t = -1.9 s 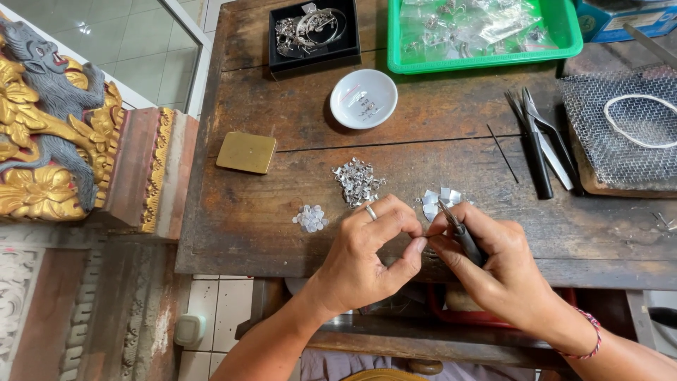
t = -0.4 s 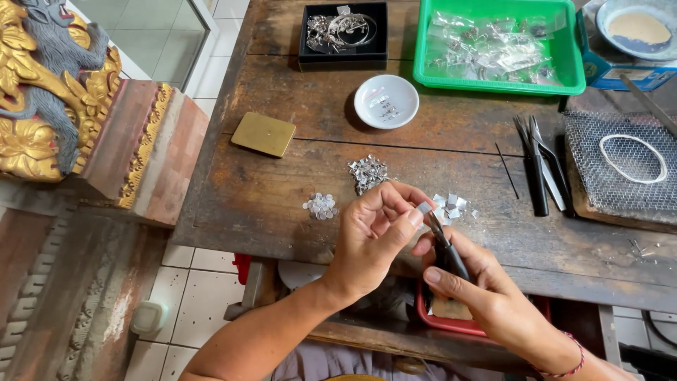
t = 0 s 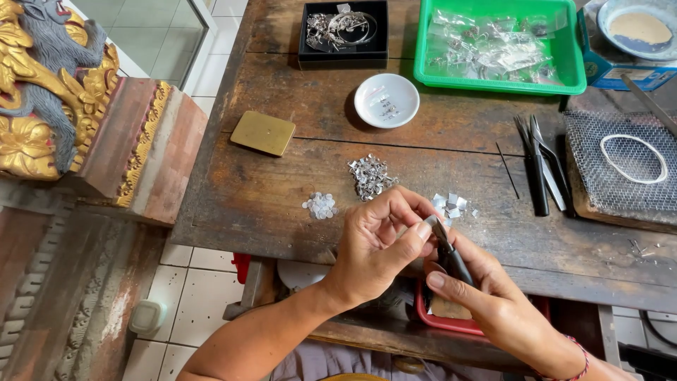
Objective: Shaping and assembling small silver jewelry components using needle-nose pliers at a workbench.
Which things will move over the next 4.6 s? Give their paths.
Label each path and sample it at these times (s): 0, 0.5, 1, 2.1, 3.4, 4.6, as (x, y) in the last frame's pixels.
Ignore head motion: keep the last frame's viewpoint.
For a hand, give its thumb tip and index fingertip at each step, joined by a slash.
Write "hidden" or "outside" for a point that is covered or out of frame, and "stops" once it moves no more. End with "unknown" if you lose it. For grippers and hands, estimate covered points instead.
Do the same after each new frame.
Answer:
black-handled pliers: (452, 259) (451, 262) (448, 259) (447, 262) (444, 266) (468, 248)
small silver sheet piece: (432, 220) (430, 223) (425, 222) (424, 227) (423, 228) (412, 190)
left hand: (425, 229)/(417, 238) (427, 228)/(412, 239) (419, 222)/(410, 232) (419, 226)/(410, 234) (420, 230)/(407, 240) (405, 194)/(404, 204)
right hand: (429, 277)/(410, 239) (427, 281)/(435, 280) (426, 282)/(430, 279) (426, 286)/(429, 282) (421, 285)/(419, 277) (442, 266)/(440, 256)

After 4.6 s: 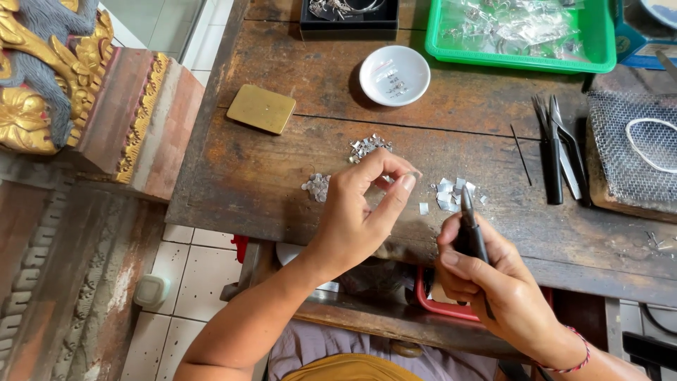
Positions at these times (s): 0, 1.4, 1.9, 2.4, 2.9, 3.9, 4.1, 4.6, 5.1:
black-handled pliers: (473, 237) (441, 255) (443, 253) (442, 254) (444, 254) (437, 259) (437, 260) (439, 260) (450, 249)
small silver sheet piece: (416, 174) (418, 213) (422, 209) (422, 214) (421, 214) (414, 220) (413, 221) (413, 221) (428, 208)
left hand: (409, 178)/(407, 188) (416, 213)/(406, 221) (422, 215)/(409, 223) (425, 216)/(406, 229) (422, 218)/(407, 227) (416, 225)/(399, 232) (417, 225)/(398, 232) (413, 228)/(399, 232) (423, 212)/(416, 218)
right hand: (445, 255)/(443, 244) (420, 274)/(411, 263) (421, 273)/(410, 257) (419, 275)/(413, 261) (423, 278)/(423, 271) (419, 282)/(417, 276) (420, 280)/(414, 274) (423, 282)/(422, 281) (429, 274)/(432, 268)

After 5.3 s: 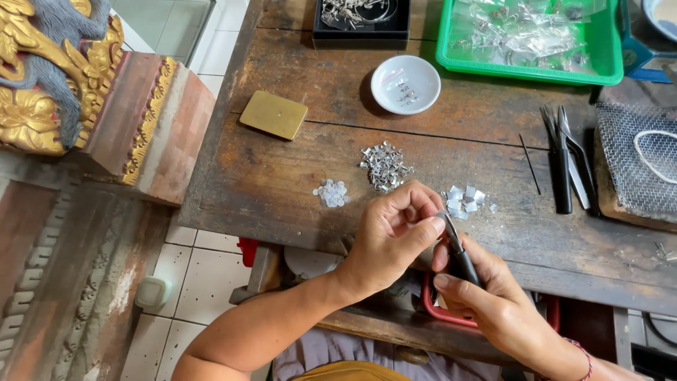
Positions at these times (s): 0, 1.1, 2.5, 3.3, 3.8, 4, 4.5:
left hand: (439, 221)/(429, 229) (435, 235)/(423, 244) (441, 224)/(430, 231) (437, 226)/(426, 232) (437, 228)/(423, 232) (436, 224)/(429, 227) (434, 229)/(423, 233)
right hand: (438, 279)/(441, 275) (437, 290)/(424, 263) (437, 281)/(436, 273) (435, 281)/(431, 275) (439, 286)/(438, 279) (441, 284)/(441, 278) (436, 284)/(431, 277)

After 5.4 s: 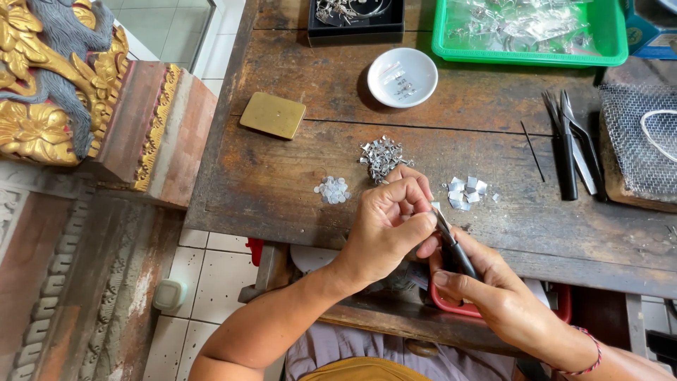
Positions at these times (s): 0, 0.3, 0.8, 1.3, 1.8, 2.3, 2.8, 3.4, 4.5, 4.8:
right hand: (435, 273)/(422, 258) (435, 273)/(422, 261) (441, 280)/(437, 277) (446, 274)/(445, 268) (438, 273)/(430, 265) (439, 272)/(425, 263) (437, 271)/(424, 260) (443, 279)/(438, 277) (439, 273)/(428, 264) (441, 275)/(433, 268)

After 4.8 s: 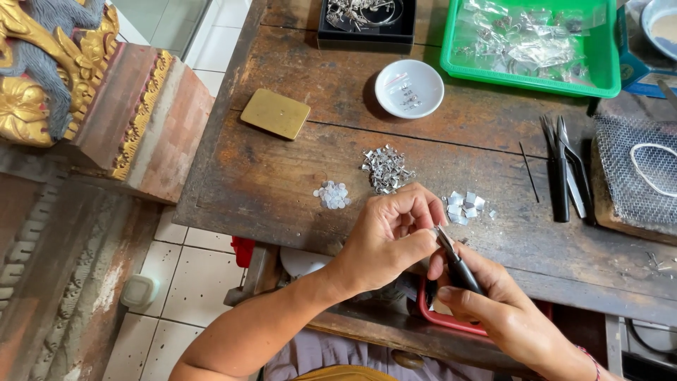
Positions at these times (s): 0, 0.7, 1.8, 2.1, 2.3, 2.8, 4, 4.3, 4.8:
black-handled pliers: (457, 268) (479, 257) (597, 285) (468, 254) (559, 255) (594, 271) (522, 218) (503, 227) (476, 230)
small silver sheet piece: (435, 232) hidden hidden hidden hidden hidden (446, 186) (448, 196) (443, 202)
left hand: (434, 237)/(421, 242) (414, 199)/(410, 205) (318, 287)/(315, 291) (321, 290)/(320, 300) (318, 292)/(316, 300) (329, 289)/(326, 292) (443, 200)/(434, 184) (444, 203)/(438, 187) (442, 205)/(433, 190)
right hand: (441, 289)/(433, 282) (456, 277)/(456, 273) (567, 264)/(555, 263) (479, 255)/(454, 241) (520, 237)/(514, 246) (558, 254)/(563, 256) (514, 212)/(512, 192) (490, 222)/(494, 203) (482, 228)/(465, 200)

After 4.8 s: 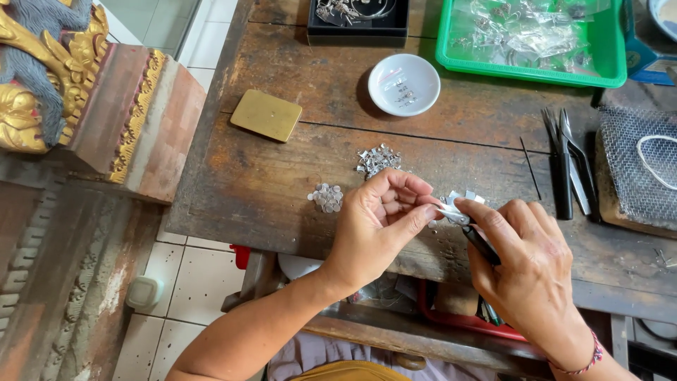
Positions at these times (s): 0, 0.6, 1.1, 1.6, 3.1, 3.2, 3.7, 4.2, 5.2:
left hand: (437, 212)/(428, 195) (439, 218)/(421, 198) (440, 220)/(417, 203) (439, 219)/(416, 205) (433, 216)/(421, 201) (438, 218)/(421, 194) stops
right hand: (481, 232)/(462, 203) (475, 233)/(459, 205) (477, 244)/(455, 211) (479, 251)/(457, 215) (480, 255)/(458, 214) (480, 251)/(459, 212) (480, 251)/(457, 212) (482, 257)/(458, 215) (481, 245)/(458, 203)

